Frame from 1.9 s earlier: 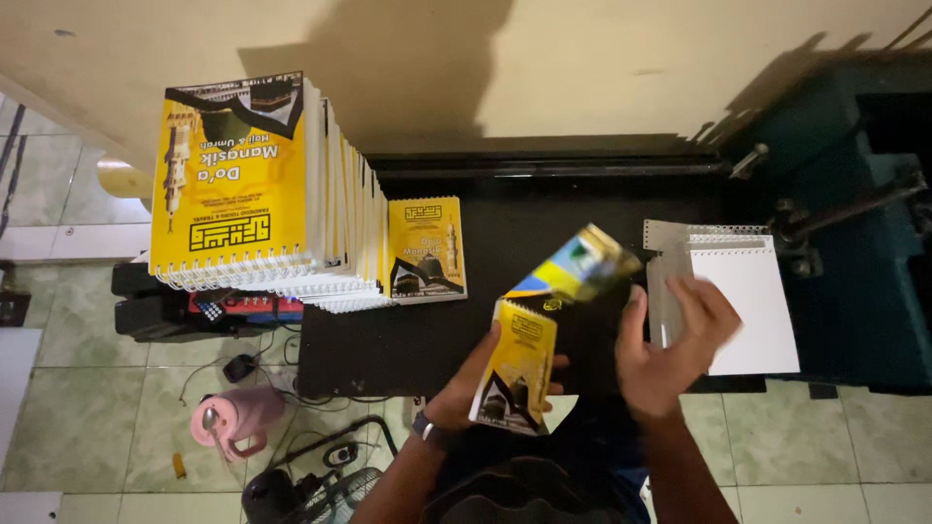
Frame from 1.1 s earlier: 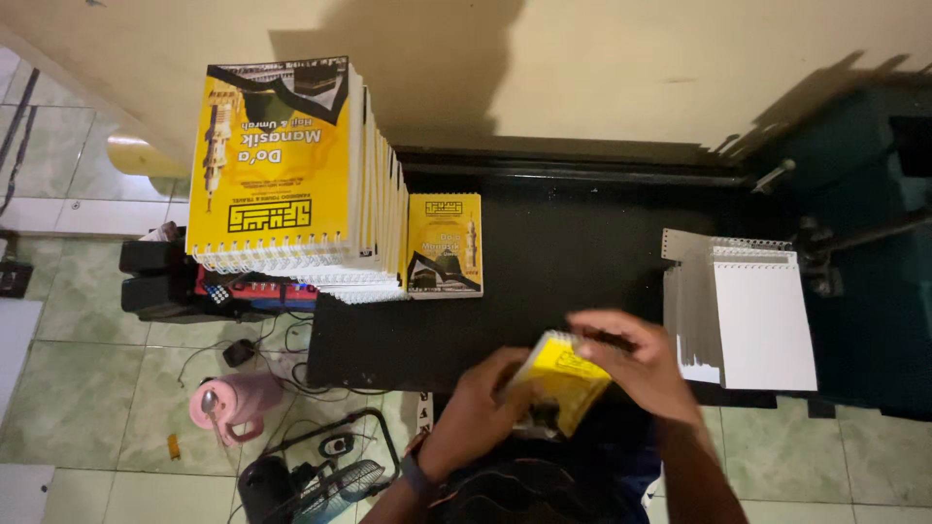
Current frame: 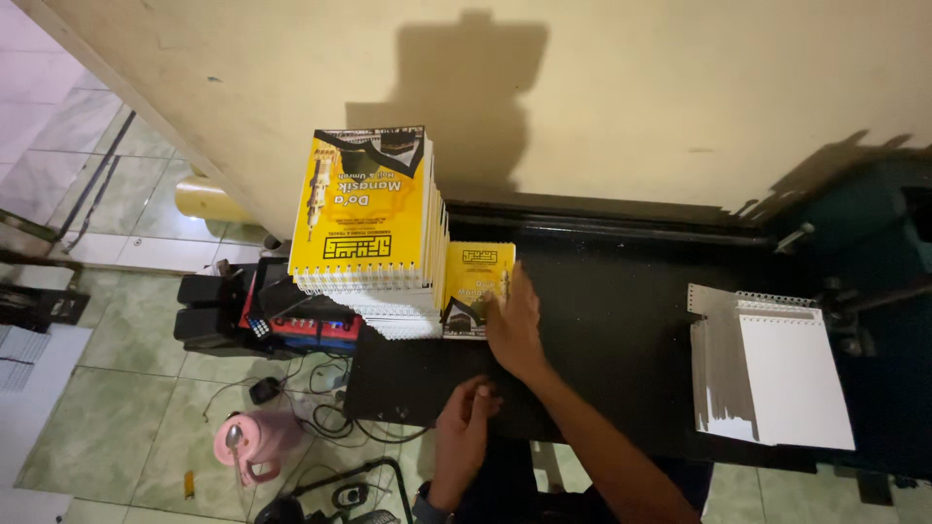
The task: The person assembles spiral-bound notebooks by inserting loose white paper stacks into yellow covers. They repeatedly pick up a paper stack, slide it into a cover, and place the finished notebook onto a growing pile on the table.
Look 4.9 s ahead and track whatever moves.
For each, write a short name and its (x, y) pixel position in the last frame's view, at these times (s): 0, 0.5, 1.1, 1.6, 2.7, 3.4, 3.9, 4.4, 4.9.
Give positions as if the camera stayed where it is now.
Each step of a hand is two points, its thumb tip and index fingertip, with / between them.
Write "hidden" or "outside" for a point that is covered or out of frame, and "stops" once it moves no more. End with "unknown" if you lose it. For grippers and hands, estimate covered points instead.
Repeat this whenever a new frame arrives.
yellow-covered spiral notebook: (797, 378) (797, 378) (752, 393) (623, 422) (595, 370) (596, 286) (602, 273) stops
left hand: (485, 398)/(491, 388) (486, 399)/(491, 389) (550, 406)/(550, 393) (609, 404)/(609, 384) (601, 423)/(576, 378) (575, 340)/(578, 313) (580, 321)/(590, 292) (580, 319)/(585, 300) (580, 319)/(584, 302)
right hand: (493, 299)/(518, 270) (528, 315)/(570, 272) (708, 413)/(748, 367) (648, 384)/(644, 361) (603, 342)/(609, 315) (609, 342)/(610, 316) (610, 325)/(617, 306) stops

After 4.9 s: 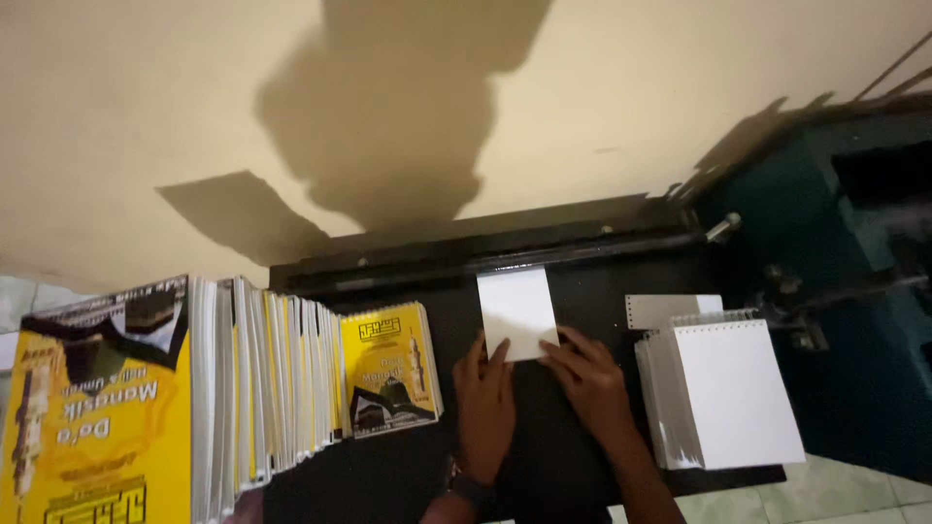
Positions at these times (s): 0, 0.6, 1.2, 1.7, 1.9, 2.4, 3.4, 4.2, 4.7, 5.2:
yellow-covered spiral notebook: (518, 313) (519, 312) (524, 315) (571, 415) (581, 421) (590, 432) (571, 436) (571, 410) (513, 486) (508, 489)
left hand: (508, 375)/(509, 352) (511, 374)/(513, 352) (520, 397)/(515, 373) (508, 452)/(514, 408) (526, 456)/(529, 427) (546, 478)/(528, 457) (518, 472)/(502, 449) (527, 472)/(497, 415) (478, 474)/(540, 473) (478, 480)/(554, 504)
right hand: (547, 369)/(545, 351) (548, 368)/(542, 355) (534, 347)/(551, 331) (604, 443)/(600, 417) (605, 458)/(611, 422) (607, 468)/(630, 459) (588, 476)/(612, 465) (609, 478)/(616, 452) outside/(517, 519) (582, 523)/(569, 521)

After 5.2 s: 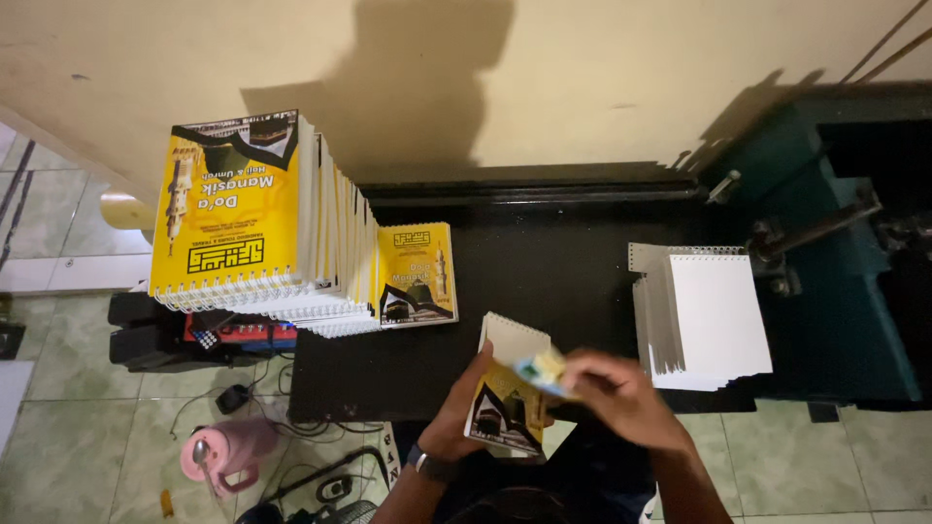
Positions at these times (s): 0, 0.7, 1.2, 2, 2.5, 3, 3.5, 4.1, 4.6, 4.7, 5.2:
yellow-covered spiral notebook: (510, 387) (508, 431) (501, 376) (414, 271) stops
yellow-covered spiral notebook: (719, 314) (719, 314) (719, 314) (719, 314) (719, 314) (704, 318) (721, 317) (737, 311) (650, 338) (650, 338) (593, 346)
left hand: (489, 356)/(551, 386) (498, 428)/(531, 406) (470, 407)/(451, 354) (433, 407)/(428, 379) (447, 403)/(443, 381) (555, 393)/(559, 372) (595, 410)/(595, 396) (569, 411)/(574, 396) (629, 335)/(622, 306) (625, 335)/(610, 298) (570, 378)/(572, 351)
right hand: (574, 397)/(564, 395) (525, 412)/(524, 397) (518, 437)/(516, 389) (416, 311)/(429, 278) (572, 306)/(612, 265) (663, 353)/(679, 318) (684, 344)/(697, 316) (749, 345)/(762, 319) (656, 354)/(687, 326) (662, 357)/(676, 335) (619, 349)/(618, 329)

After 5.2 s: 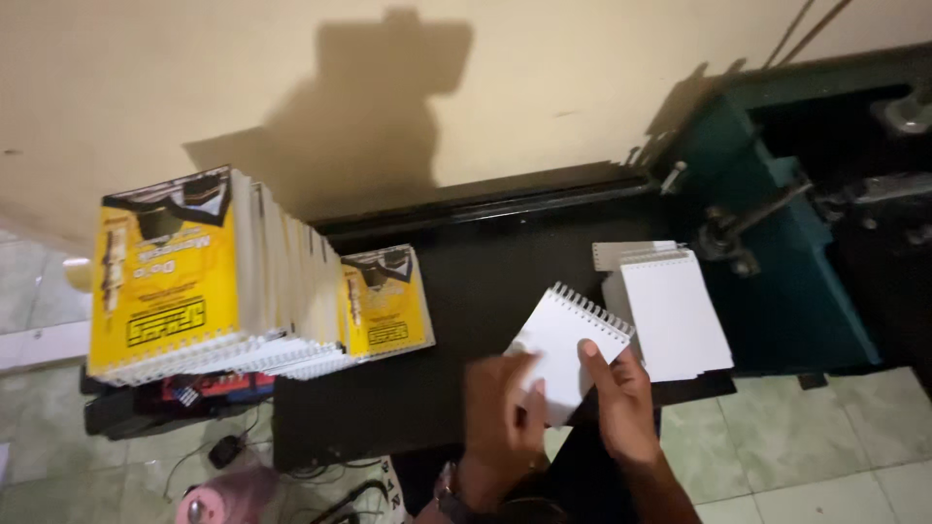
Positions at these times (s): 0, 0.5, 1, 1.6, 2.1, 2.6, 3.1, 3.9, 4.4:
yellow-covered spiral notebook: (565, 354) (518, 397) (512, 403) (500, 330) (498, 324) (496, 292) (490, 261) stops
left hand: (541, 392)/(539, 365) (507, 387)/(511, 380) (500, 394)/(506, 378) (508, 381)/(473, 340) (495, 386)/(489, 361) (490, 351)/(485, 325) (484, 310)/(481, 281) (482, 314)/(479, 293) (482, 310)/(479, 291)
right hand: (589, 354)/(587, 334) (524, 355)/(509, 340) (536, 363)/(520, 342) (500, 296)/(493, 289) (485, 296)/(480, 280) (522, 348)/(516, 325) (515, 308)/(510, 291) stops

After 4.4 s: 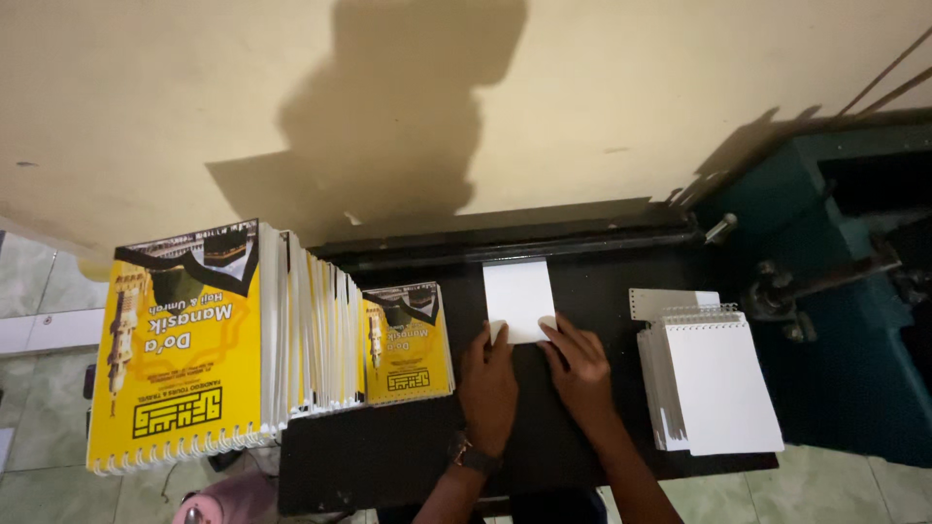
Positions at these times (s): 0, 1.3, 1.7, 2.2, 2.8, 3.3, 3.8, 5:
yellow-covered spiral notebook: (518, 301) (582, 432) (580, 433) (584, 442) (579, 434) (590, 423) (522, 458) (516, 512)
left hand: (508, 356)/(506, 334) (527, 440)/(516, 418) (510, 437)/(513, 414) (526, 441)/(515, 434) (521, 448)/(506, 428) (529, 459)/(513, 429) (491, 435)/(544, 432) (507, 493)/(566, 520)
right hand: (543, 351)/(544, 335) (599, 436)/(614, 416) (602, 440)/(641, 396) (605, 448)/(630, 419) (590, 454)/(620, 438) (612, 434)/(636, 428) outside/(524, 479) (569, 462)/(555, 442)

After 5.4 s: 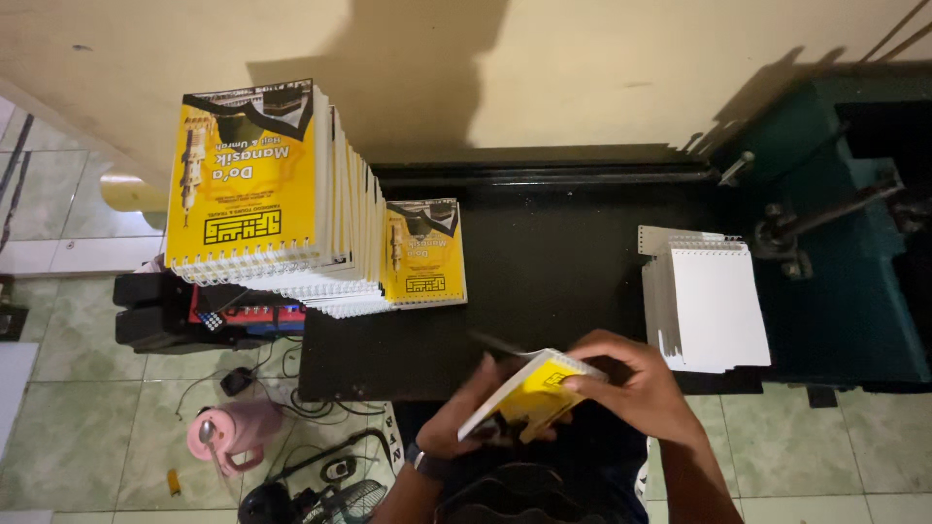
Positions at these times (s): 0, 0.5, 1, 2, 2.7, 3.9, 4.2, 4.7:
yellow-covered spiral notebook: (530, 397) (522, 366) (428, 246) (426, 253) stops
white spiral notebook: (719, 307) (719, 307) (719, 307) (696, 324) (561, 395) (536, 302) (537, 288) (538, 227)
left hand: (492, 363)/(558, 369) (476, 370)/(467, 336) (417, 367)/(415, 344) (515, 364)/(516, 343) (555, 374)/(567, 355) (528, 357)/(522, 322) (528, 344)/(525, 312) (531, 274)/(528, 245)
right hand: (570, 392)/(565, 365) (559, 394)/(552, 381) (448, 264)/(452, 255) (663, 333)/(682, 300) (570, 346)/(552, 345) (546, 277)/(549, 245) (548, 364)/(554, 320) (547, 277)/(550, 251)

